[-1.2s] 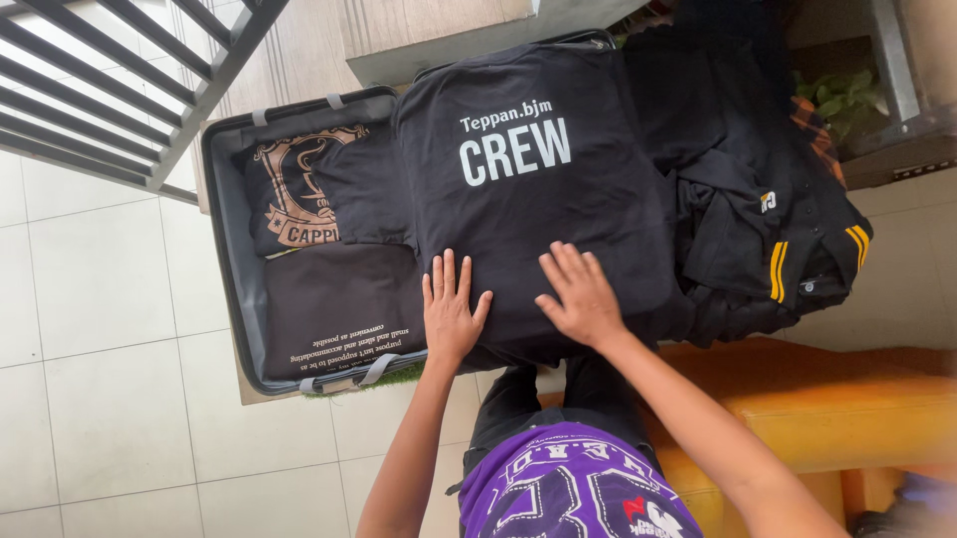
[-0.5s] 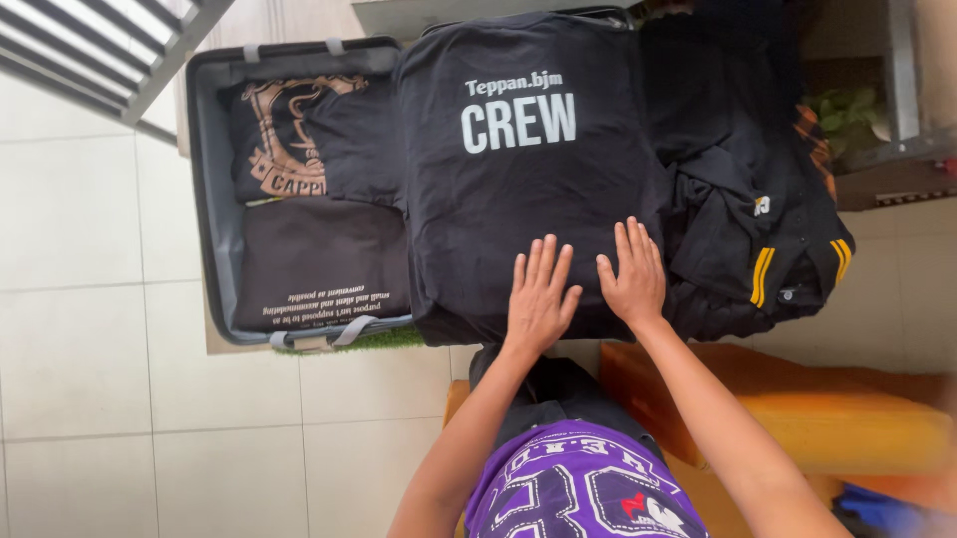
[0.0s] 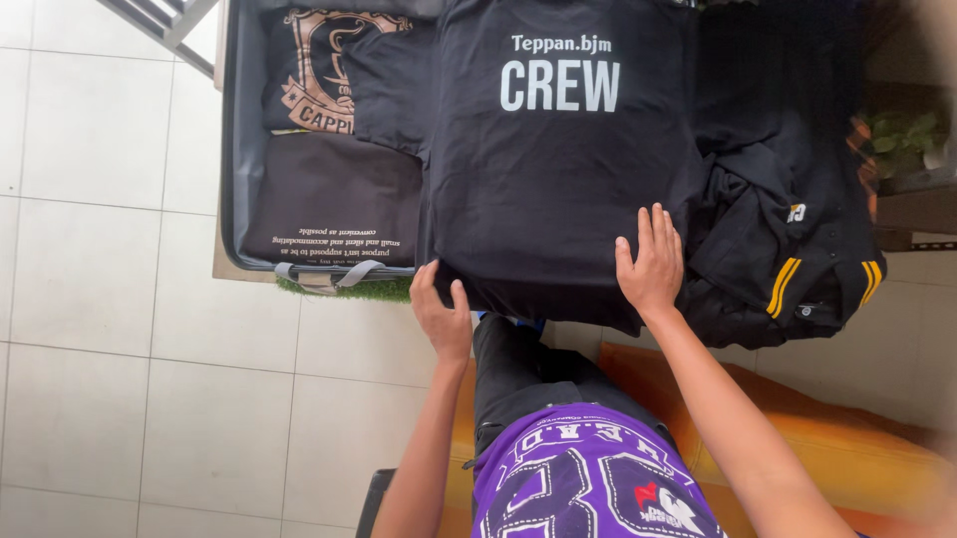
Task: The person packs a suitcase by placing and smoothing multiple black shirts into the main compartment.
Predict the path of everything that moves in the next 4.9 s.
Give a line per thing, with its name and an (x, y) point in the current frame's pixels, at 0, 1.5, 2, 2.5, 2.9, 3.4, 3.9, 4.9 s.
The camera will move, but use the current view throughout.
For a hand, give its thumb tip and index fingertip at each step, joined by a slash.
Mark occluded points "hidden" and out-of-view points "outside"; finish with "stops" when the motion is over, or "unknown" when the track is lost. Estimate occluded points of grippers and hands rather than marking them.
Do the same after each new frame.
black Teppan.bjm CREW t-shirt: (558, 146) (564, 154) (559, 153) (553, 149) (554, 150) (580, 160) (580, 160) (566, 146)
left hand: (457, 283)/(433, 263) (460, 261)/(443, 227) (531, 310)/(536, 294) (495, 308)/(496, 303) (491, 315)/(492, 301) (588, 311)/(591, 282) (691, 250)/(686, 227) (769, 133)/(765, 117)
right hand: (621, 240)/(644, 209) (636, 267)/(648, 234) (572, 310)/(561, 294) (566, 316)/(556, 318) (610, 327)/(607, 328) (717, 306)/(699, 307) (788, 206)/(768, 206) (769, 58)/(778, 56)

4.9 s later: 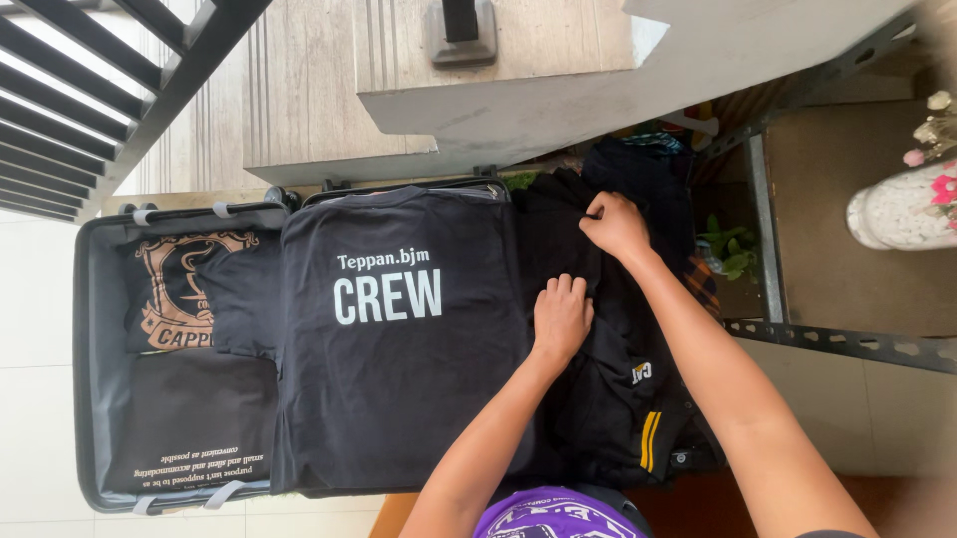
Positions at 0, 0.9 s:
left hand: (589, 302)/(580, 289) (526, 344)/(503, 318)
right hand: (586, 221)/(595, 217) (530, 220)/(531, 220)

